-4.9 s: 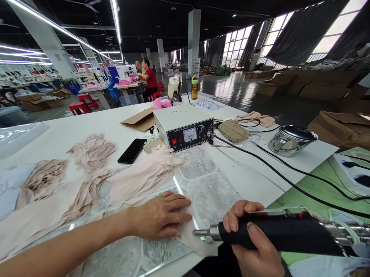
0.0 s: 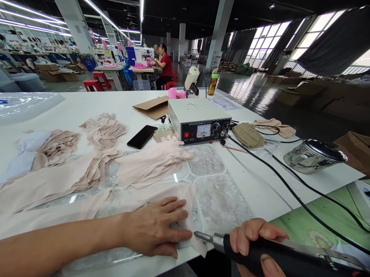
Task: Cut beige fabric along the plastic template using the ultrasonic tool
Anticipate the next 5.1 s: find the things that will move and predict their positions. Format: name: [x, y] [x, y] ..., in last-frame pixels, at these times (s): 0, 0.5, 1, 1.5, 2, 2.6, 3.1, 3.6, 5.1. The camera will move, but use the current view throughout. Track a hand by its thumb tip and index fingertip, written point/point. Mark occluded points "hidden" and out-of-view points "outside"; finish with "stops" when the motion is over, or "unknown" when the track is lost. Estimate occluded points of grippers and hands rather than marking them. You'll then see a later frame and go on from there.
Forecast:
black handheld ultrasonic tool: [287, 260] [287, 261] [284, 260] [296, 269] [291, 272] outside [292, 262] [276, 249] [279, 237]
beige fabric piece: [176, 191] [175, 192] [175, 190] [183, 188] [183, 186] [183, 185] [181, 186] [173, 185] [172, 184]
left hand: [179, 262]/[191, 237] [178, 265]/[189, 238] [177, 264]/[190, 238] [183, 216]/[190, 215] [189, 221]/[193, 207] [191, 224]/[194, 206] [191, 227]/[195, 206] [191, 229]/[194, 206] [189, 234]/[192, 205]
right hand: [267, 249]/[265, 240] [268, 247]/[267, 240] [255, 238]/[258, 239] [255, 244]/[259, 239] [253, 250]/[262, 245] [269, 260]/[266, 250] [271, 245]/[272, 239] [255, 233]/[258, 227] [243, 215]/[250, 212]

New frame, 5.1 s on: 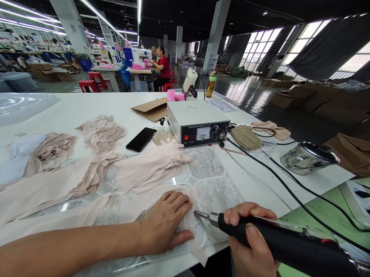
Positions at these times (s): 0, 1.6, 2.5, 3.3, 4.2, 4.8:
beige fabric piece: [173, 188] [182, 200] [112, 237] [115, 217] [64, 184] [64, 184]
beige fabric piece: hidden hidden hidden hidden [139, 170] [148, 170]
left hand: [191, 239]/[194, 209] [150, 214]/[152, 212] outside [38, 242]/[35, 246] [94, 185]/[96, 183] [140, 164]/[141, 157]

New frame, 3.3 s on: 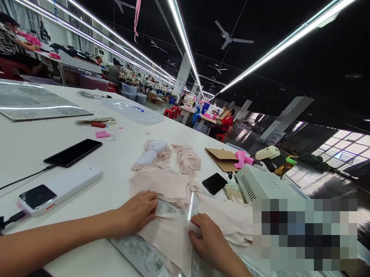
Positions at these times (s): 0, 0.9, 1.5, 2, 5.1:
beige fabric piece: [171, 235] [153, 175] stops
beige fabric piece: hidden [218, 210] [225, 216] [226, 231] outside
left hand: [151, 214]/[151, 216] [192, 198]/[193, 198] [223, 206]/[223, 199] [212, 259]/[211, 273] outside
right hand: [194, 234]/[189, 230] [228, 192]/[227, 190] [241, 224]/[243, 220] [247, 243]/[245, 237] unknown

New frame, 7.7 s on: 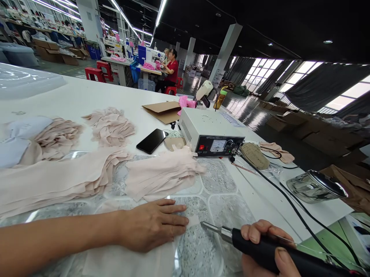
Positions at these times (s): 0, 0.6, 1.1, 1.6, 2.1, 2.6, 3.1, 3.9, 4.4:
black handheld ultrasonic tool: [276, 255] [274, 254] [271, 250] [273, 247] [270, 244] [264, 242] [269, 252] [284, 266] [297, 271]
beige fabric piece: [136, 257] [136, 257] [135, 256] [135, 257] [135, 258] [134, 259] [135, 259] [135, 261] [162, 258]
left hand: [174, 239]/[190, 236] [174, 240]/[188, 236] [174, 240]/[188, 235] [174, 240]/[187, 235] [174, 241]/[187, 236] [174, 240]/[189, 237] [174, 240]/[189, 237] [173, 243]/[188, 236] [157, 256]/[171, 248]
right hand: [278, 245]/[273, 237] [278, 246]/[271, 236] [272, 241]/[268, 237] [269, 234]/[268, 230] [264, 232]/[264, 232] [251, 227]/[251, 227] [260, 235]/[258, 234] [274, 248]/[271, 243] [265, 243]/[264, 236]

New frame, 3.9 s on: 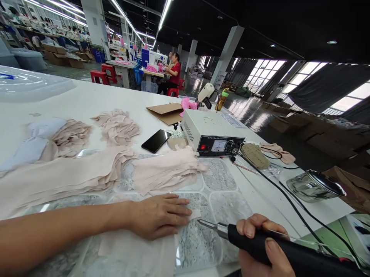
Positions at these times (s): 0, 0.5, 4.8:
black handheld ultrasonic tool: [276, 249] [287, 253] hidden
beige fabric piece: [143, 246] [168, 244] [140, 220]
left hand: [177, 232]/[191, 227] [163, 241]/[176, 235] outside/[180, 266]
right hand: [268, 234]/[265, 230] [260, 230]/[259, 224] unknown

